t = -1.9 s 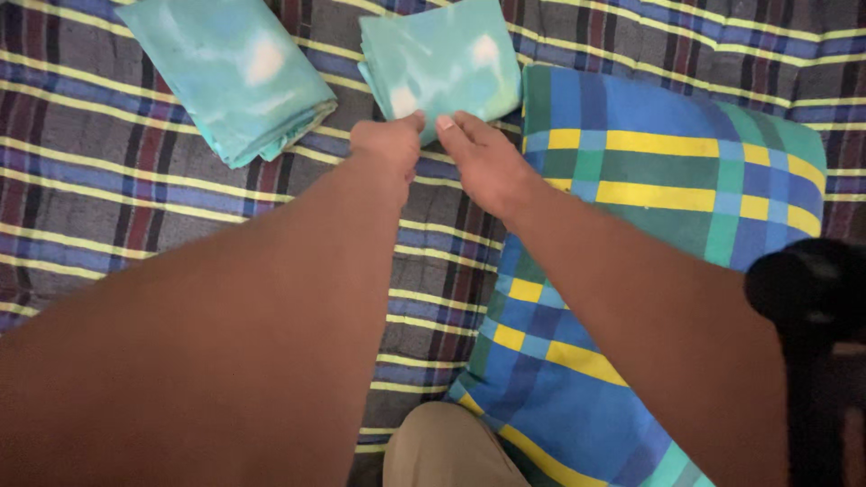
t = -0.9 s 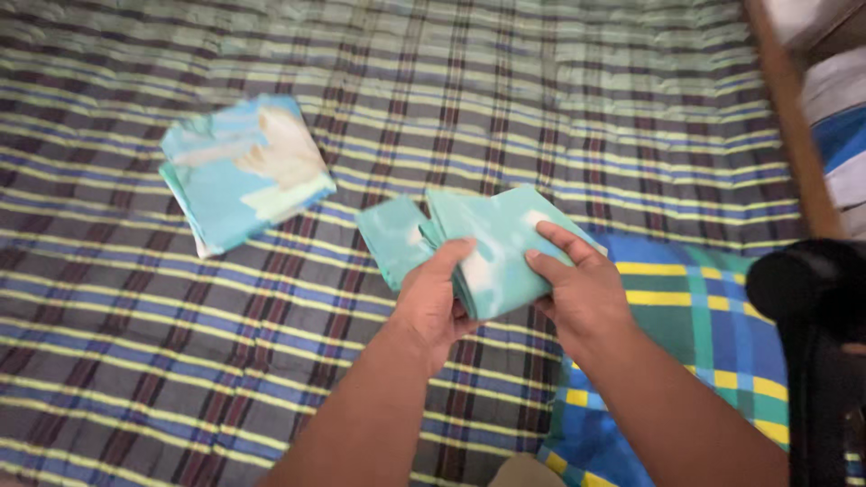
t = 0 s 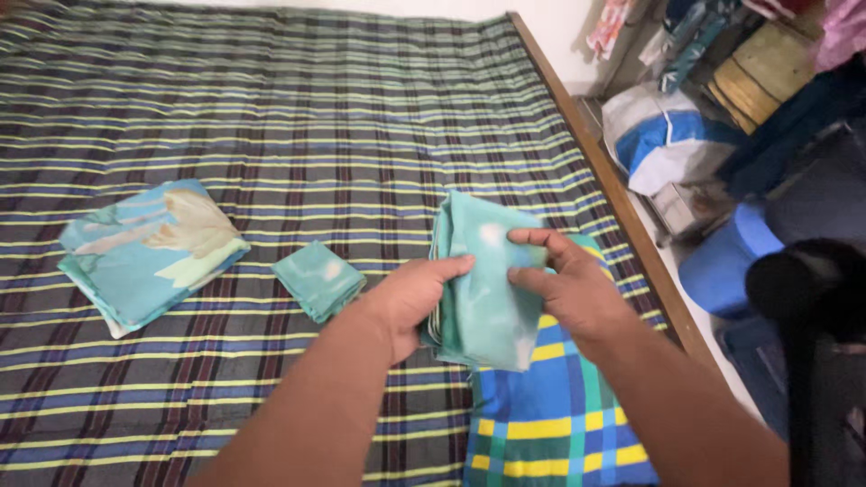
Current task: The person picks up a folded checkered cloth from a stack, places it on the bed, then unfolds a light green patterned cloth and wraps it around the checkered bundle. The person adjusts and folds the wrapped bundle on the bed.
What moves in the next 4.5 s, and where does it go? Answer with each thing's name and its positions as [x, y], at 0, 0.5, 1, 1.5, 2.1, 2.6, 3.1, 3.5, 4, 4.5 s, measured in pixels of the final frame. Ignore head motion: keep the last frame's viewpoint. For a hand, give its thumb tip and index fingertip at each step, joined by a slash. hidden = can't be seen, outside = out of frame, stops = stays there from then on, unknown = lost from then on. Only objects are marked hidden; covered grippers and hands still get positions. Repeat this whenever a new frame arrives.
light green patterned pillowcase: [487, 281] [529, 206] [538, 151] [533, 185] [579, 199] [580, 172] [575, 205] [574, 229] [584, 281] [550, 285]
left hand: [469, 260]/[490, 276] [520, 185]/[527, 207] [547, 145]/[534, 185] [523, 161]/[517, 192] [503, 166]/[470, 165] [649, 178]/[543, 159] [557, 162]/[548, 173] [525, 178]/[507, 202] [515, 222]/[498, 233] [583, 163]/[570, 147]
right hand: [509, 274]/[507, 241] [541, 208]/[510, 207] [553, 183]/[522, 199] [563, 172]/[529, 203] [619, 148]/[578, 171] [610, 162]/[576, 175] [608, 163]/[575, 170] [636, 156]/[604, 175] [669, 175]/[639, 186] [595, 183]/[589, 166]

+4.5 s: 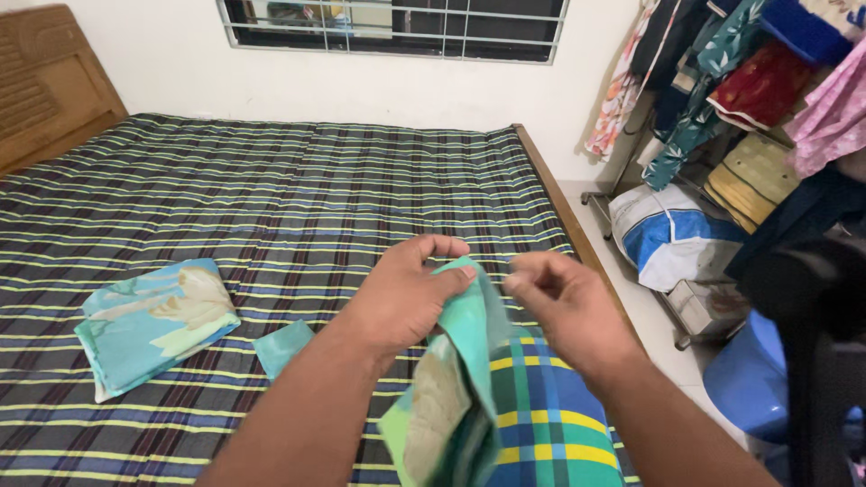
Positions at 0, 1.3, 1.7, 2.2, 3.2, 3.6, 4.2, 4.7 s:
light green patterned pillowcase: [453, 379] [465, 380] [480, 366] [464, 381] [510, 357] [525, 345] [492, 359] [471, 380]
left hand: [474, 270]/[472, 256] [475, 259]/[468, 249] [458, 242]/[462, 260] [435, 259]/[427, 282] [387, 314]/[386, 303] [333, 279]/[326, 300] [309, 263]/[278, 223] [470, 285]/[466, 297]
right hand: [508, 285]/[508, 270] [488, 284]/[459, 289] [505, 265]/[492, 276] [542, 316]/[552, 326] [593, 241]/[587, 253] [706, 208]/[680, 230] [602, 247]/[609, 247] [489, 308]/[485, 300]

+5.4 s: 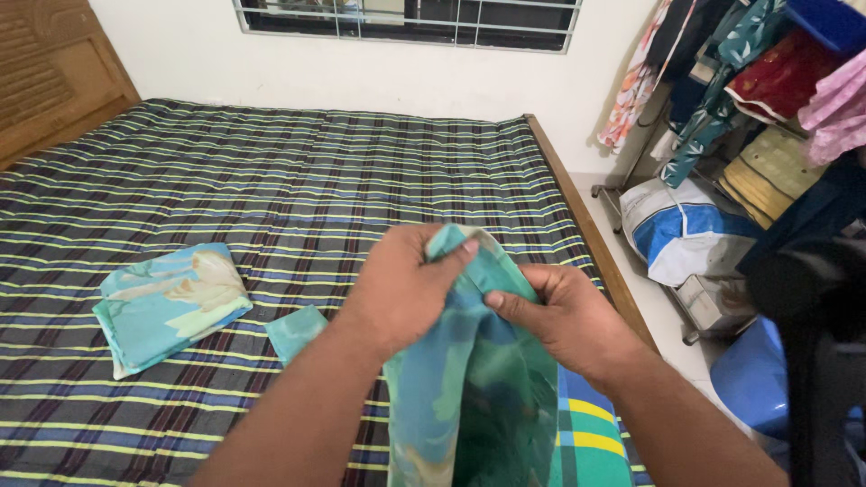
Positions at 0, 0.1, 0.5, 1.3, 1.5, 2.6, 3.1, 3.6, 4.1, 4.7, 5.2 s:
light green patterned pillowcase: [471, 372] [467, 358] [440, 321] [464, 422] [486, 427] [451, 364] [457, 398] [418, 359] [411, 373] [418, 438] [408, 397]
left hand: [472, 248]/[476, 259] [460, 228]/[467, 242] [448, 129]/[453, 157] [482, 330]/[467, 288] [522, 351]/[518, 338] [418, 252]/[393, 233] [508, 302]/[490, 274] [446, 212]/[431, 213] [339, 265]/[319, 239] [410, 346]/[396, 341] [322, 336]/[318, 309]
right hand: [492, 301]/[484, 308] [495, 313]/[487, 313] [496, 340]/[485, 337] [482, 366]/[478, 362] [483, 374]/[483, 378] [553, 261]/[535, 271] [496, 277]/[485, 281] [474, 314]/[460, 332] [445, 262]/[431, 263] [417, 336]/[419, 337] [465, 293]/[465, 294]

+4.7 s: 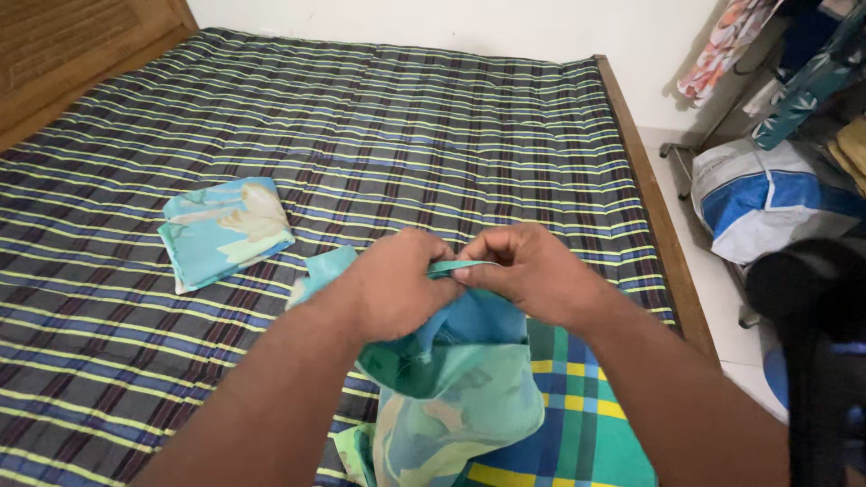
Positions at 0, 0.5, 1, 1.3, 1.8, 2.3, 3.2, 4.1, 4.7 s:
light green patterned pillowcase: [453, 379] [446, 339] [417, 143] [431, 293] [403, 347] [374, 327] [385, 317] [401, 320] [404, 312]
left hand: [454, 291]/[440, 284] [368, 270]/[366, 243] [303, 79]/[285, 24] [384, 305]/[366, 291] [380, 377]/[365, 353] [440, 342]/[446, 339] [463, 323]/[459, 334] [487, 321]/[487, 339] [518, 319]/[518, 334]
right hand: [462, 281]/[464, 283] [515, 244]/[515, 246] [591, 26]/[607, 45] [518, 274]/[532, 277] [487, 312]/[504, 303] [469, 347]/[475, 328] [468, 315]/[476, 303] [529, 322]/[535, 333] [565, 354]/[585, 353]

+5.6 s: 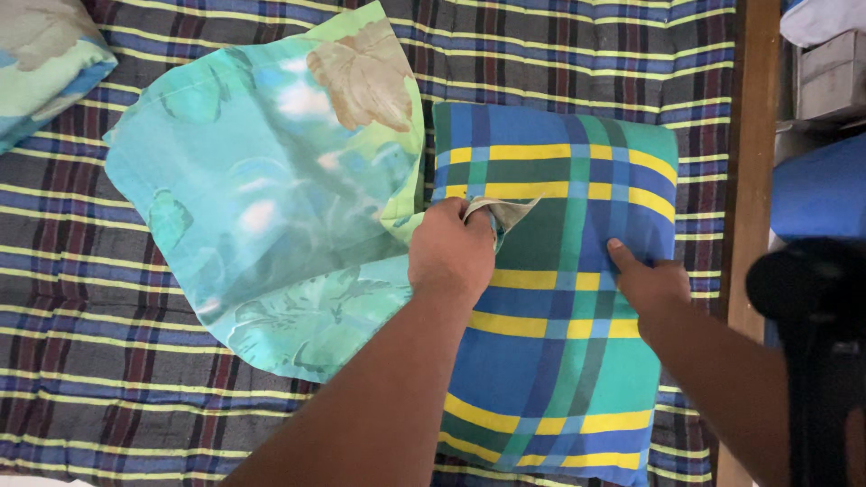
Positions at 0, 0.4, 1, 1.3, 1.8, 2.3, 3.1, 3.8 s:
light green patterned pillowcase: [277, 196] [278, 194] [273, 185] [274, 179] [265, 196] [258, 185] [265, 192] [246, 160]
blue, green and yellow checkered pillow: [555, 291] [554, 287] [557, 283] [554, 276] [566, 275] [729, 286] [754, 327] [734, 341]
left hand: [480, 212]/[479, 224] [480, 209]/[477, 218] [474, 205]/[471, 194] [459, 200]/[453, 206] [392, 178]/[408, 205] [384, 151]/[404, 182] [399, 134]/[413, 158] [393, 71]/[394, 119]
right hand: [607, 246]/[642, 267] [610, 248]/[660, 275] [644, 212]/[660, 244] [631, 200]/[648, 216] [649, 204]/[666, 200] outside outside outside

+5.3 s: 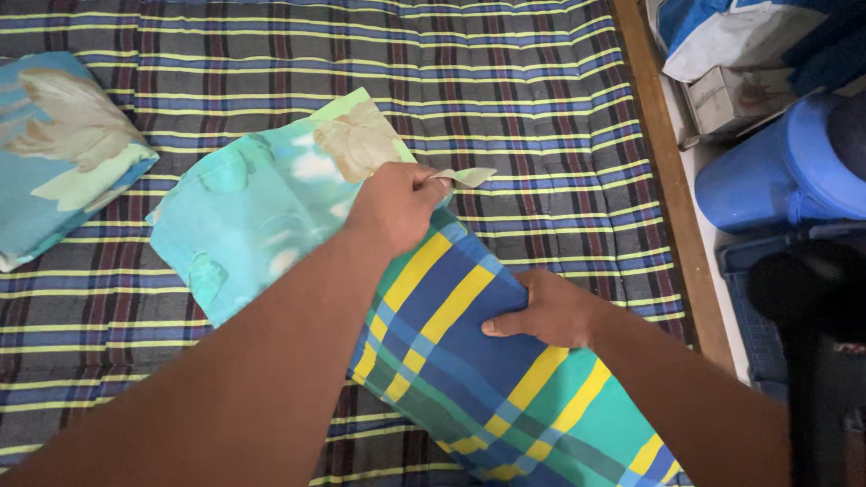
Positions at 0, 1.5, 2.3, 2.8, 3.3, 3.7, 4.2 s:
light green patterned pillowcase: [284, 203] [288, 222] [297, 244] [314, 216] [310, 239] [323, 255] [326, 232]
blue, green and yellow checkered pillow: [507, 365] [491, 388] [503, 381] [491, 343] [492, 333] [485, 334] [484, 317]
left hand: [447, 180]/[442, 187] [413, 259]/[413, 222] [422, 295]/[389, 265] [361, 300]/[337, 291] [342, 331]/[331, 330] [345, 313]/[339, 323] [340, 315]/[337, 316]
right hand: [486, 330]/[483, 304] [419, 260]/[444, 248] [441, 243]/[449, 233] [474, 213]/[479, 213] [477, 206]/[480, 202] [476, 209]/[478, 196] [492, 173]/[497, 170]

